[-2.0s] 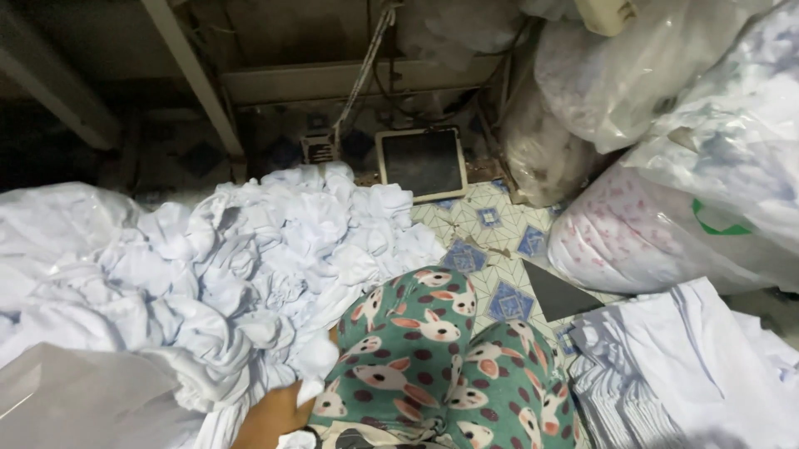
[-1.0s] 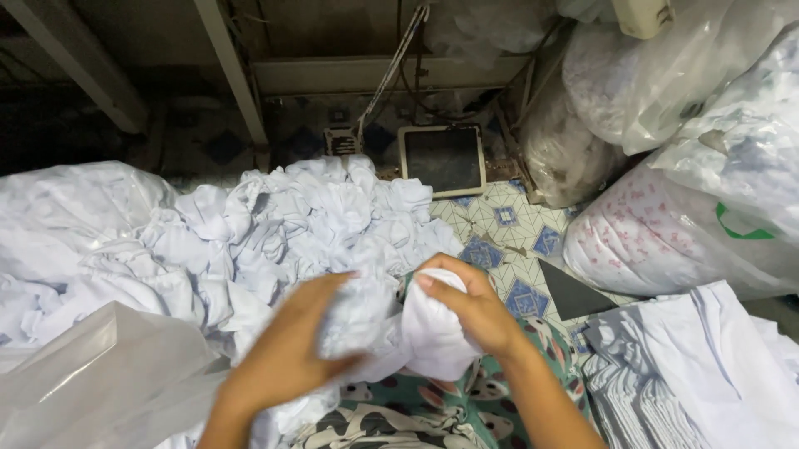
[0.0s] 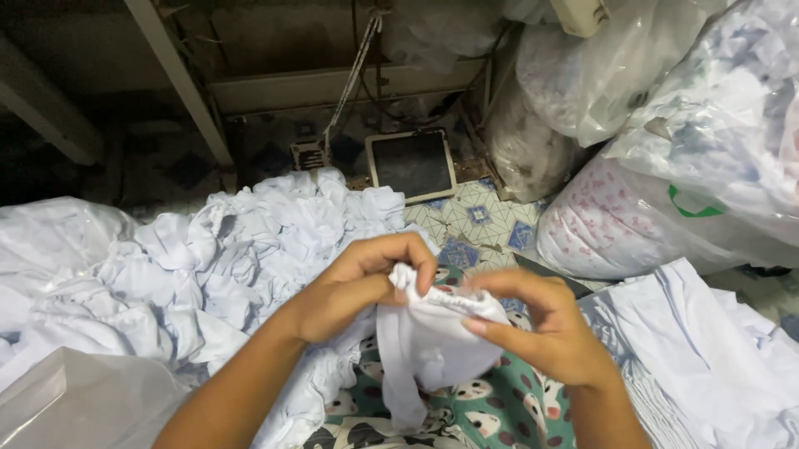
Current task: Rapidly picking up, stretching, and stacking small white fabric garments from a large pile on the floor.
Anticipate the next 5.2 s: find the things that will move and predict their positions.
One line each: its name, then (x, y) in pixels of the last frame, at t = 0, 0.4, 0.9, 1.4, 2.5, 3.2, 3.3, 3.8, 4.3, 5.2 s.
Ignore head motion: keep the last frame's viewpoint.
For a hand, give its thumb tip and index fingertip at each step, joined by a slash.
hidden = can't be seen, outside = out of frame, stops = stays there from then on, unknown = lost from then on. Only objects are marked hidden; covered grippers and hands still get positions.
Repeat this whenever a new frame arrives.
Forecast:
small white baby pants: (434, 339) (501, 331) (501, 260) (457, 270) (421, 304) (421, 304) (421, 304) hidden hidden hidden
small white baby pants: hidden hidden hidden hidden (387, 371) (506, 377) (549, 385) (492, 272) (449, 281) (432, 317)
left hand: (394, 299)/(422, 292) (417, 282)/(399, 278) (461, 170)/(451, 156) (401, 307)/(406, 303) (403, 355)/(409, 319) (467, 344)/(474, 341) (457, 350)/(459, 350) (439, 192)/(428, 175) (396, 317)/(402, 310) (316, 328)/(326, 305)
right hand: (475, 332)/(474, 294) (659, 391)/(647, 368) (600, 217)/(608, 206) (499, 340)/(496, 329) (429, 363)/(419, 338) (592, 387)/(598, 386) (649, 416)/(648, 405) (615, 243)/(625, 238) (487, 344)/(476, 339) (403, 378)/(403, 343)

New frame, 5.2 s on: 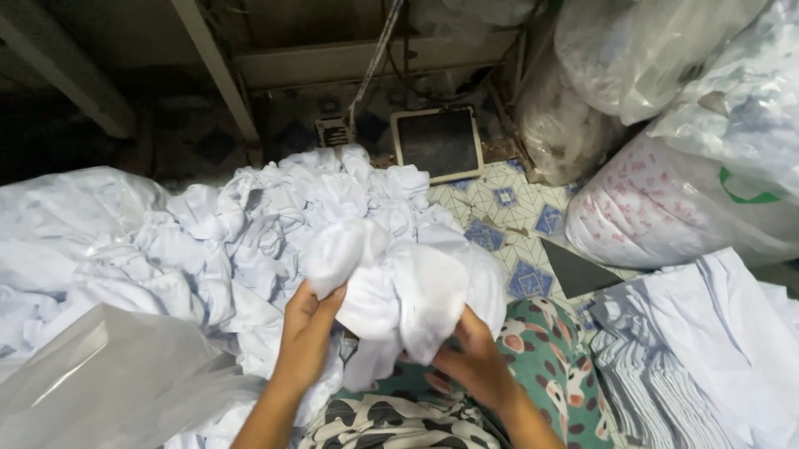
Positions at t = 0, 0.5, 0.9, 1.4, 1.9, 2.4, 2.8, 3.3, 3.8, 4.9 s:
small white baby pants: (393, 293) (379, 363) (468, 427) (586, 358) (504, 200) (463, 286) stops
small white baby pants: hidden hidden hidden hidden (428, 369) (424, 383) (426, 357) (396, 308) (432, 325) (479, 211)
left hand: (342, 295)/(352, 274) (301, 422)/(336, 374) outside/(360, 447) (469, 212)/(426, 198) (445, 227)/(445, 224) (400, 346)/(370, 339) (400, 335)/(406, 318) (387, 293)/(387, 246) (287, 298)/(302, 248) (439, 235)/(437, 231)
right hand: (427, 348)/(428, 314) (406, 355)/(392, 325) (597, 440)/(586, 403) (766, 272)/(767, 262) (584, 265)/(585, 266) (500, 348)/(494, 332) (443, 378)/(435, 338) (416, 356)/(426, 302) (608, 320)/(611, 313) (542, 270)/(539, 268)

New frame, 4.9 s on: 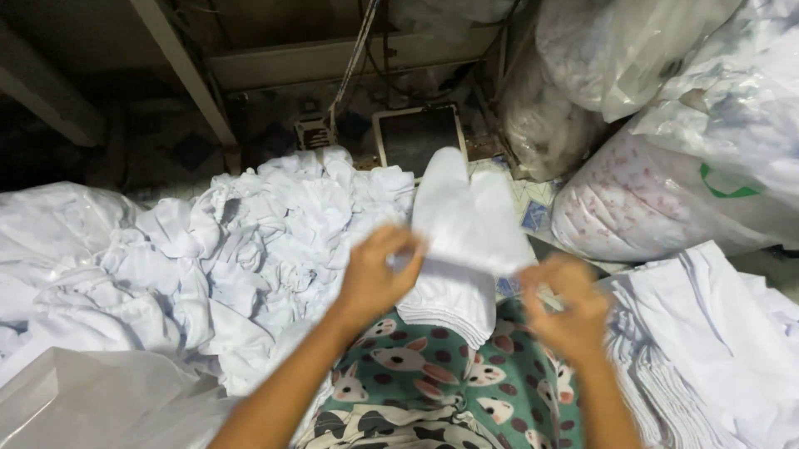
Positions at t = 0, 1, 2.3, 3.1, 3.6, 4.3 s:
small white baby pants: (464, 222) (433, 302) hidden hidden hidden hidden
small white baby pants: hidden outside (531, 413) (441, 286) (434, 291) (434, 291)
small white baby pants: hidden hidden hidden (366, 386) (365, 349) (448, 363)
left hand: (424, 248)/(422, 244) (298, 332)/(304, 296) (420, 298)/(398, 273) (398, 320)/(406, 313) (350, 331)/(338, 332) (332, 358)/(400, 326)
right hand: (530, 280)/(527, 280) (325, 381)/(329, 342) (701, 329)/(723, 318) (484, 341)/(478, 329) (469, 318)/(464, 301) (529, 388)/(567, 381)

